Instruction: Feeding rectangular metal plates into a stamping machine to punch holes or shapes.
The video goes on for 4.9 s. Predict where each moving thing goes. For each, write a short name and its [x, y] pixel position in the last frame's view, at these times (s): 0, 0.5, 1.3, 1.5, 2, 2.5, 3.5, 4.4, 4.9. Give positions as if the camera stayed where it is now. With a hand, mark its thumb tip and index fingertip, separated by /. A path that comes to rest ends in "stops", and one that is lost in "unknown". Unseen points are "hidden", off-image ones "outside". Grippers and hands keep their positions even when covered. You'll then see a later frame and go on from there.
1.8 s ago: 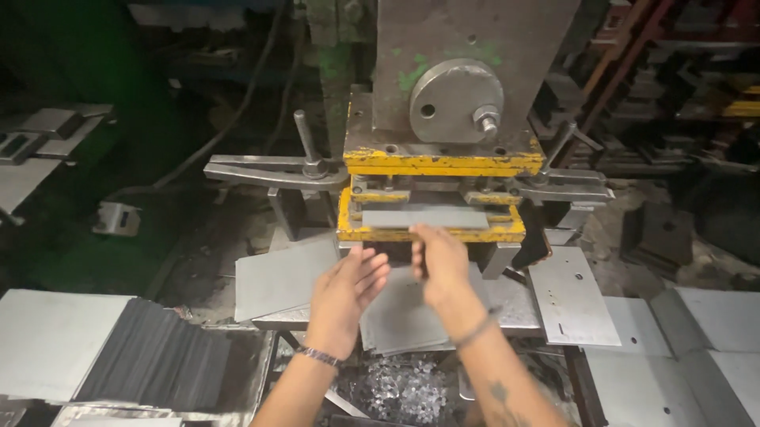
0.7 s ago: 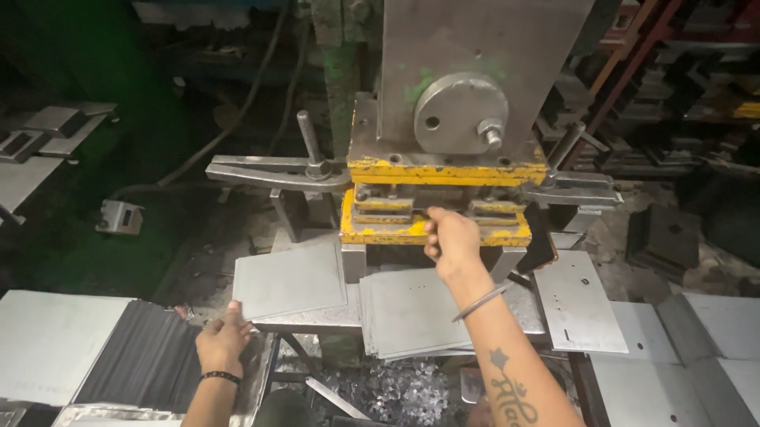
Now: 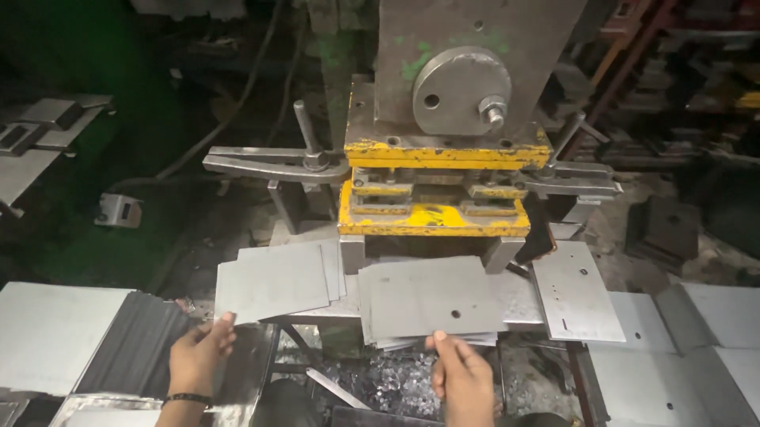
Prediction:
grey rectangular metal plate: [435, 297] [424, 312] [424, 312] [424, 312] [424, 312] [424, 312] [424, 312] hidden hidden
grey rectangular metal plate: [272, 285] [278, 286] [391, 268] [439, 247] [434, 205] [435, 209] [438, 219] [417, 307] [417, 307]
grey rectangular metal plate: hidden hidden [281, 287] [281, 287] [281, 287] [285, 286] [274, 299] [426, 219] [433, 205]
left hand: [221, 317]/[226, 329] [230, 330]/[234, 331] [317, 303]/[329, 302] [368, 274]/[378, 275] [320, 291]/[333, 287] [234, 303]/[218, 304] [218, 342]/[230, 342] [350, 251]/[366, 250] [292, 281]/[301, 278]
right hand: [440, 337]/[429, 349] [439, 355]/[425, 378] [404, 347]/[397, 327] [432, 294]/[420, 293] [424, 206]/[420, 207] [428, 203]/[423, 208] [439, 233]/[440, 247] [426, 229]/[417, 236] [427, 205]/[425, 206]

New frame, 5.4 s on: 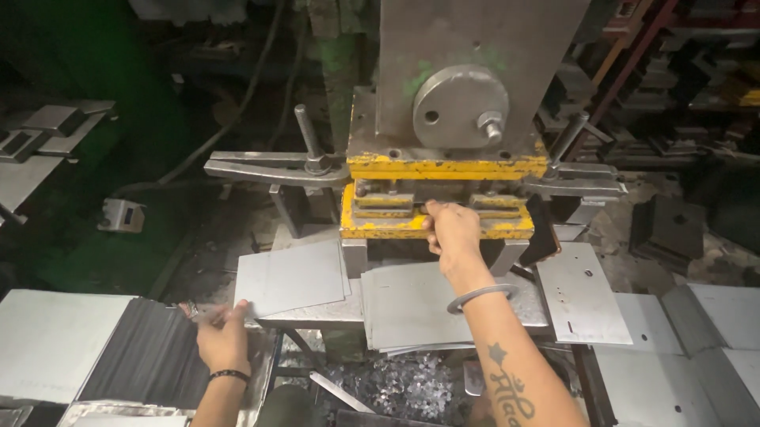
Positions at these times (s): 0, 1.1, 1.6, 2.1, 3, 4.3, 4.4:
grey rectangular metal plate: hidden [444, 292] [421, 308] [421, 308] [421, 308] hidden hidden
grey rectangular metal plate: [290, 279] [270, 288] [440, 235] [439, 204] [436, 200] [423, 314] [423, 314]
grey rectangular metal plate: hidden hidden [293, 276] [293, 276] [279, 291] [440, 199] [437, 199]
left hand: [242, 305]/[225, 310] [207, 332]/[220, 329] [374, 256]/[385, 259] [296, 285]/[305, 281] [234, 328]/[244, 338] [332, 285]/[344, 279] [315, 293]/[326, 287]
right hand: [431, 204]/[428, 211] [458, 330]/[452, 340] [441, 265]/[430, 277] [433, 204]/[429, 208] [436, 199]/[436, 204] [433, 205]/[429, 206] [433, 203]/[430, 205]

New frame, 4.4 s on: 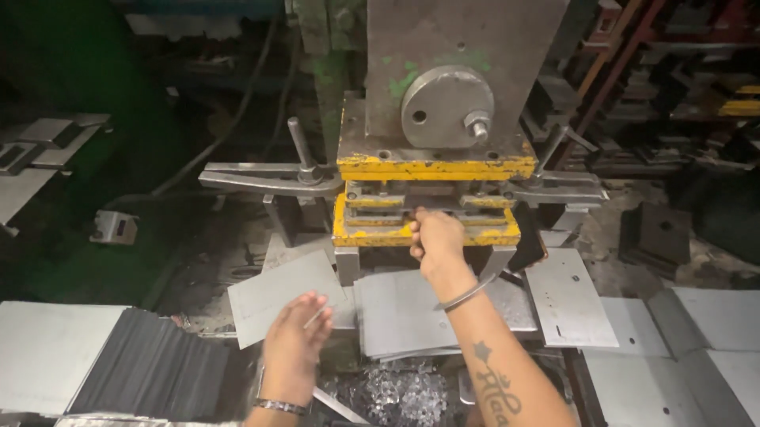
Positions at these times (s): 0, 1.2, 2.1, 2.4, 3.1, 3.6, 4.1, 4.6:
grey rectangular metal plate: [424, 205] [432, 262] [409, 307] [409, 307] [409, 307] [409, 307] hidden hidden
grey rectangular metal plate: [280, 295] [273, 288] [419, 230] [423, 204] hidden hidden [427, 252] [417, 303]
left hand: [304, 301]/[314, 294] [229, 334]/[235, 313] [308, 269]/[325, 273] [324, 318]/[306, 286] [327, 342]/[306, 289] [328, 349]/[305, 288] [329, 349]/[303, 286] [381, 332]/[348, 290]
right hand: [420, 209]/[417, 212] [443, 295]/[443, 309] [431, 241]/[426, 242] [419, 224]/[412, 227] [421, 206]/[416, 214] [428, 204]/[427, 206] [432, 282]/[427, 289] [430, 329]/[428, 356]

